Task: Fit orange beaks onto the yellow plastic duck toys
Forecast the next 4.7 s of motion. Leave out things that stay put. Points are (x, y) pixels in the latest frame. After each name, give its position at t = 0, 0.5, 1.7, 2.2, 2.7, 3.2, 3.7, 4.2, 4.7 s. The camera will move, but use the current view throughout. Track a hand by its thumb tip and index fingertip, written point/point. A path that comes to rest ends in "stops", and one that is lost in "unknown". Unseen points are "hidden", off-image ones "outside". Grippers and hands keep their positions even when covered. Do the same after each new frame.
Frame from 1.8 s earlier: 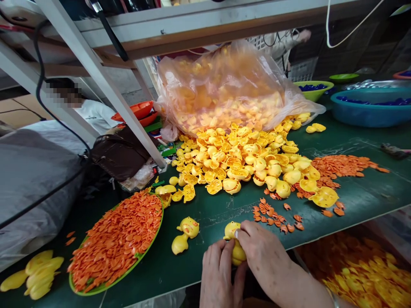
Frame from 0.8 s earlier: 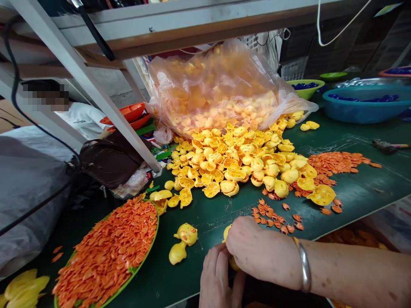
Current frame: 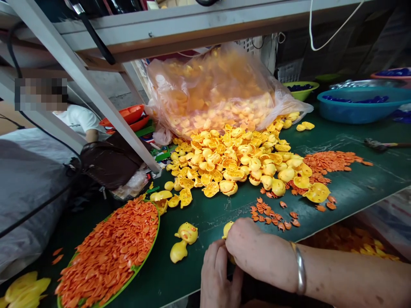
yellow plastic duck toy: (229, 234) (215, 233) (223, 227) (231, 236) (237, 241) (237, 243) (231, 241) (196, 239) (192, 242)
small orange plastic beak: hidden hidden hidden (241, 229) (245, 237) hidden hidden hidden hidden
left hand: (238, 260)/(236, 250) (221, 249)/(213, 240) (237, 249)/(240, 240) (230, 249)/(223, 225) (236, 257)/(231, 231) (237, 262)/(234, 232) (228, 256)/(224, 230) (191, 251)/(190, 232) (233, 263)/(228, 237)
right hand: (245, 250)/(244, 261) (270, 197)/(263, 194) (239, 233)/(237, 238) (243, 229)/(242, 231) (248, 233)/(247, 239) (258, 240)/(247, 245) (242, 235)/(254, 238) (209, 196)/(203, 189) (250, 219)/(244, 217)

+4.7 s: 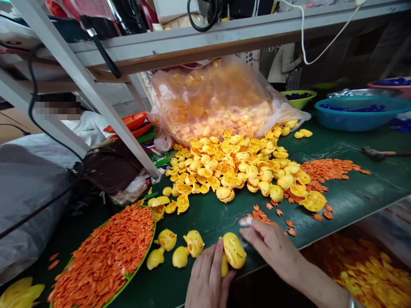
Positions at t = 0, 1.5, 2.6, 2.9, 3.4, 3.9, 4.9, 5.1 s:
yellow plastic duck toy: (232, 253) (226, 246) (225, 245) (228, 246) (229, 246) (226, 248) (219, 242) (219, 242)
small orange plastic beak: hidden (233, 235) (233, 243) hidden hidden hidden hidden hidden
left hand: (228, 274)/(223, 246) (232, 257)/(221, 238) (225, 265)/(224, 249) (231, 267)/(230, 253) (232, 270)/(230, 253) (231, 268)/(222, 248) (223, 260)/(216, 247) (225, 259)/(216, 246)
right hand: (246, 228)/(240, 226) (237, 234)/(232, 235) (238, 244)/(234, 248) (237, 242)/(233, 251) (240, 244)/(238, 246) (245, 249)/(242, 248) (276, 211)/(279, 214) (275, 202)/(283, 204)

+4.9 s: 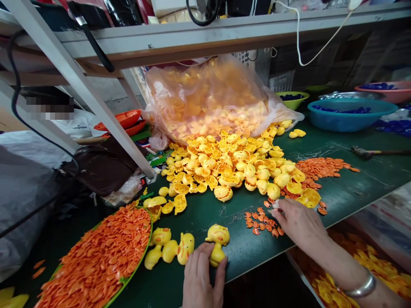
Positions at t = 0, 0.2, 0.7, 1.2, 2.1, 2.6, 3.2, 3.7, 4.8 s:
yellow plastic duck toy: (179, 249) (179, 249) (179, 249) (179, 249) (179, 249) (179, 249) (179, 249) (181, 253) (226, 244)
yellow plastic duck toy: (218, 242) (218, 241) (219, 244) (231, 242) (231, 244) (231, 243) (230, 247) (236, 246) (232, 266)
small orange plastic beak: hidden hidden (276, 201) (244, 233) hidden hidden hidden hidden hidden
left hand: (222, 260)/(214, 247) (224, 258)/(215, 246) (223, 262)/(216, 248) (230, 261)/(226, 237) (229, 266)/(228, 237) (231, 266)/(230, 238) (227, 268)/(220, 242) (189, 260)/(179, 242) (173, 257)/(169, 241)
right hand: (273, 209)/(276, 212) (272, 200)/(280, 202) (278, 200)/(278, 195) (244, 232)/(243, 233) (247, 238)/(248, 243) (241, 236)/(250, 248) (231, 257)/(229, 250) (229, 254)/(232, 252) (234, 272)/(225, 249)

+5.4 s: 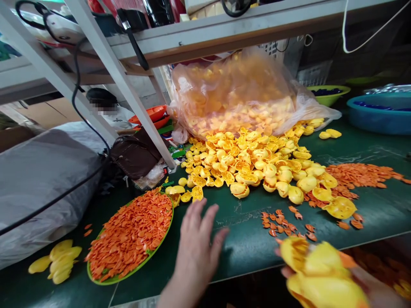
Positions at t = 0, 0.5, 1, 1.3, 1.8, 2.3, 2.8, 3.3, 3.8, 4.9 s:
yellow plastic duck toy: hidden hidden (226, 202) (230, 204) (235, 204) (240, 237) (240, 233) (249, 241) (248, 243) (244, 239)
left hand: (220, 230)/(214, 210) (188, 182)/(186, 176) (212, 196)/(209, 189) (224, 208)/(218, 194) (229, 210)/(236, 207) (239, 241)/(231, 217) (244, 246)/(234, 221) (255, 259)/(243, 230) (257, 261)/(245, 232) (251, 259)/(247, 233)

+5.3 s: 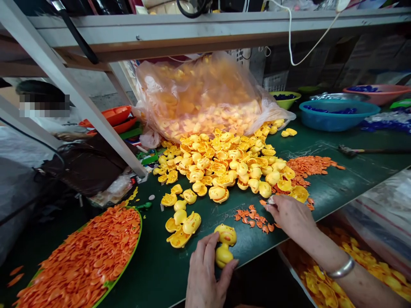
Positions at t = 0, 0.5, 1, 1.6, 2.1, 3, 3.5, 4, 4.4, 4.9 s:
yellow plastic duck toy: (225, 245) (225, 245) (226, 245) (218, 231) (229, 246) (229, 244) (254, 251) hidden hidden hidden
yellow plastic duck toy: (188, 222) (188, 222) (188, 222) (188, 222) (188, 222) (188, 222) (188, 222) (212, 231) (212, 237) (220, 231)
small orange plastic beak: hidden (268, 202) (252, 208) (238, 239) (238, 235) hidden hidden hidden hidden hidden
left hand: (231, 260)/(219, 234) (231, 260)/(219, 234) (230, 260)/(219, 234) (234, 252)/(238, 241) (231, 261)/(222, 234) (230, 263)/(224, 235) (224, 264)/(214, 244) (218, 250)/(218, 230) (205, 243)/(202, 232) (219, 249)/(219, 234)
right hand: (267, 206)/(271, 209) (266, 202)/(268, 201) (255, 210)/(248, 203) (237, 243)/(236, 244) (241, 233)/(238, 236) (241, 237)/(245, 250) (269, 249)/(287, 264) (283, 235)/(287, 237) (268, 227)/(266, 230) (248, 234)/(246, 235)

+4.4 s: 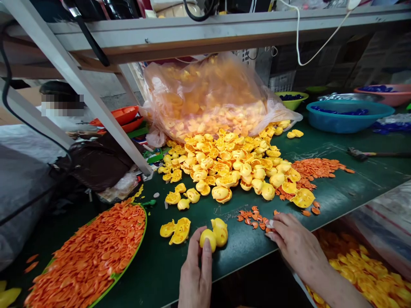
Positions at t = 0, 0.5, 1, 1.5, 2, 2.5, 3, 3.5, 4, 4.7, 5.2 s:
yellow plastic duck toy: (215, 235) (223, 230) (231, 241) (232, 242) (232, 242) (232, 243) (231, 242) (230, 242) (228, 239) (225, 231) (221, 233)
left hand: (208, 241)/(205, 230) (221, 248)/(221, 233) (233, 261)/(233, 247) (234, 263)/(235, 248) (235, 263)/(234, 251) (233, 264)/(235, 255) (232, 263)/(235, 253) (234, 262)/(236, 250) (233, 261)/(236, 247) (230, 257)/(233, 246) (220, 253)/(218, 241)
right hand: (271, 229)/(269, 231) (251, 234)/(249, 235) (240, 235)/(236, 243) (242, 235)/(235, 240) (245, 237)/(238, 244) (241, 234)/(238, 244) (241, 237)/(235, 239) (246, 244)/(241, 242) (245, 242)/(245, 243) (239, 248)/(238, 254) (249, 226)/(259, 237)

